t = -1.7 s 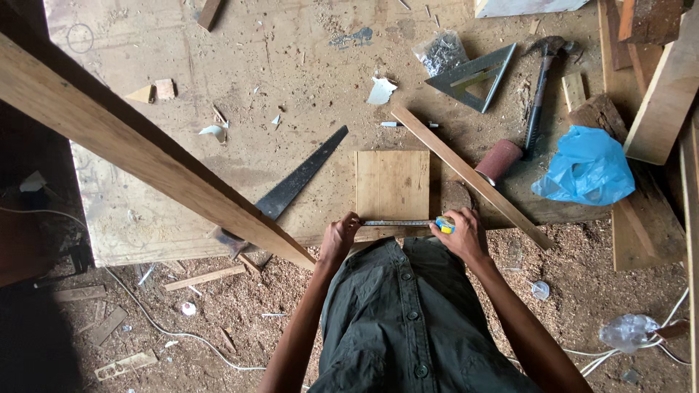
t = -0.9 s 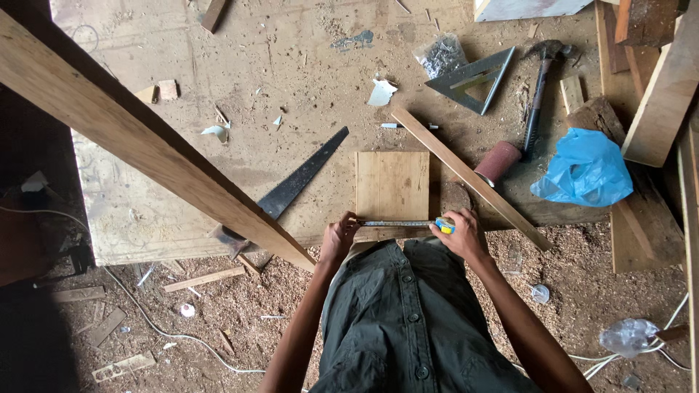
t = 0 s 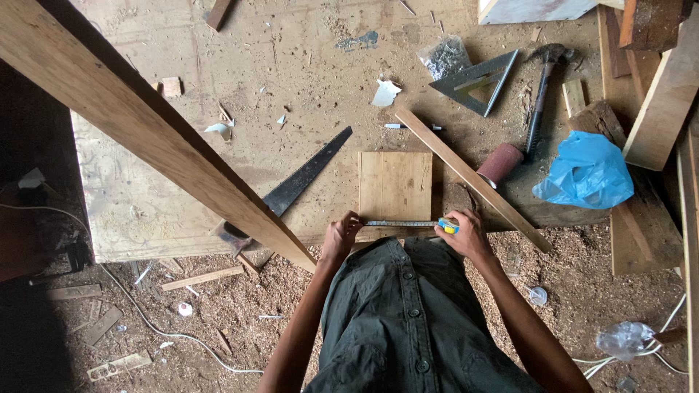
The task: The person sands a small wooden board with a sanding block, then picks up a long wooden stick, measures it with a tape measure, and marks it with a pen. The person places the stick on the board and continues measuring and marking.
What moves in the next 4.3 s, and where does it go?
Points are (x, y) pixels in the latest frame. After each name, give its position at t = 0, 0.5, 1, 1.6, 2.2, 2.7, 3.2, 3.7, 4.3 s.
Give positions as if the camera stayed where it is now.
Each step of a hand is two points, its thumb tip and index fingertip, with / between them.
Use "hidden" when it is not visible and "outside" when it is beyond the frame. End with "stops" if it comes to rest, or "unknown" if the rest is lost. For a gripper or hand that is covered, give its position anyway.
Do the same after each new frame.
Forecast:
blue and yellow tape measure: (448, 226) (446, 227) (445, 227) (441, 226) (429, 236) (432, 226) (432, 230) (433, 240) (430, 240)
left hand: (358, 224)/(358, 220) (360, 225)/(358, 221) (358, 224)/(358, 222) (352, 216)/(351, 211) (416, 164)/(411, 156) (429, 150)/(428, 147) (425, 151)/(424, 148) stops
right hand: (435, 230)/(446, 221) (433, 229)/(447, 221) (432, 231)/(446, 223) (429, 228)/(440, 223) (424, 240)/(434, 255) (423, 225)/(422, 242) (425, 227)/(426, 239) (425, 236)/(425, 247) (422, 235)/(425, 250)

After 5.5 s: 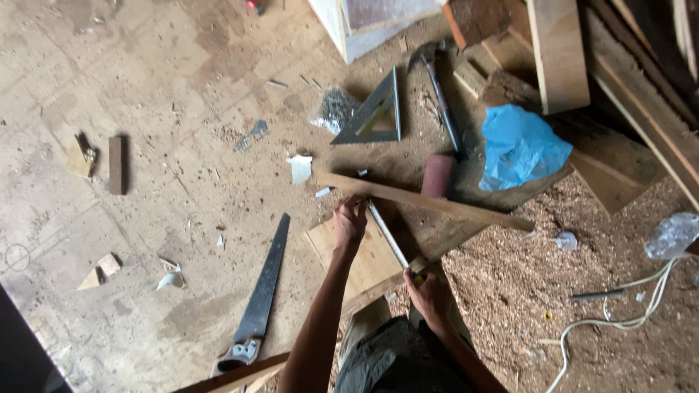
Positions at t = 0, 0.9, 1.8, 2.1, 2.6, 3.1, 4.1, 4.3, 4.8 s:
blue and yellow tape measure: (415, 276) (425, 277) (415, 256) (417, 253) (418, 252) (419, 252) (424, 217) (421, 232) (432, 252)
left hand: (364, 202)/(363, 198) (331, 256)/(327, 252) (340, 293)/(337, 292) (339, 292)/(338, 291) (339, 292)/(340, 291) (339, 291)/(341, 291) (320, 284)/(325, 280) (325, 282)/(328, 279) (340, 269)/(318, 254)
right hand: (406, 271)/(420, 284) (411, 273)/(427, 276) (409, 264)/(423, 259) (409, 263)/(421, 253) (411, 260)/(423, 254) (410, 260)/(421, 250) (407, 223)/(420, 228) (407, 233)/(422, 241) (418, 252)/(434, 259)

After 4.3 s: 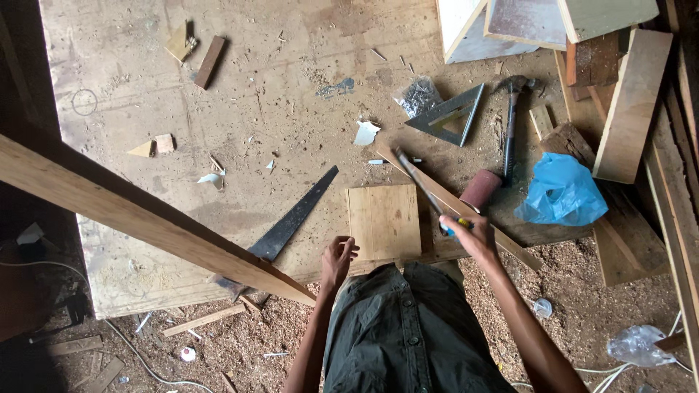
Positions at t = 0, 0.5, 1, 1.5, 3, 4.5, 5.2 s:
blue and yellow tape measure: (457, 224) (452, 250) (460, 269) (456, 260) (442, 228) stops
small square wooden board: (384, 222) (384, 222) (385, 223) (367, 216) (355, 220) stops
long thin wooden stick: (455, 204) (455, 204) (455, 204) (455, 204) (454, 226) (446, 234) (447, 234)
left hand: (350, 238)/(351, 238) (366, 233)/(350, 214) (376, 231)/(369, 182) (363, 231)/(331, 191) (351, 218)/(353, 216) (354, 215)/(352, 217) (358, 216)/(352, 213)
right hand: (445, 220)/(452, 233) (440, 245)/(451, 258) (457, 258)/(464, 275) (454, 254)/(463, 271) (432, 229)/(444, 228) (430, 233)/(446, 231) (427, 236)/(446, 235)

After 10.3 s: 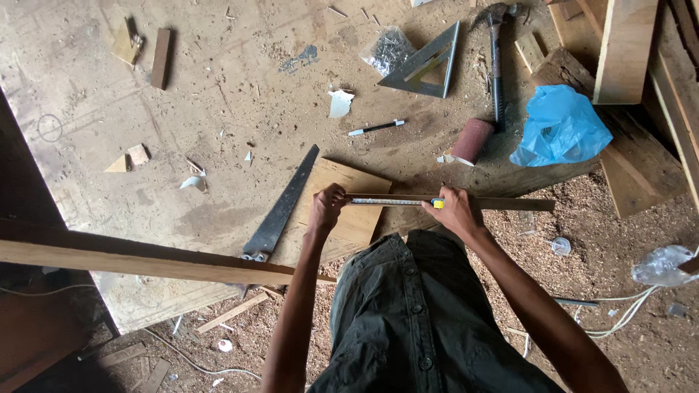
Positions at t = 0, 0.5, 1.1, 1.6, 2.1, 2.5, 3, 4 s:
black and white pen: (377, 128) (377, 128) (377, 128) (374, 123) (376, 145) (359, 178) (366, 154) (372, 159)
left hand: (348, 199)/(344, 194) (350, 201)/(344, 196) (354, 150)/(351, 142) (364, 132)/(360, 126) (344, 130)/(350, 135) (352, 141)/(357, 148) (372, 144)/(377, 147) (383, 153)/(380, 159)

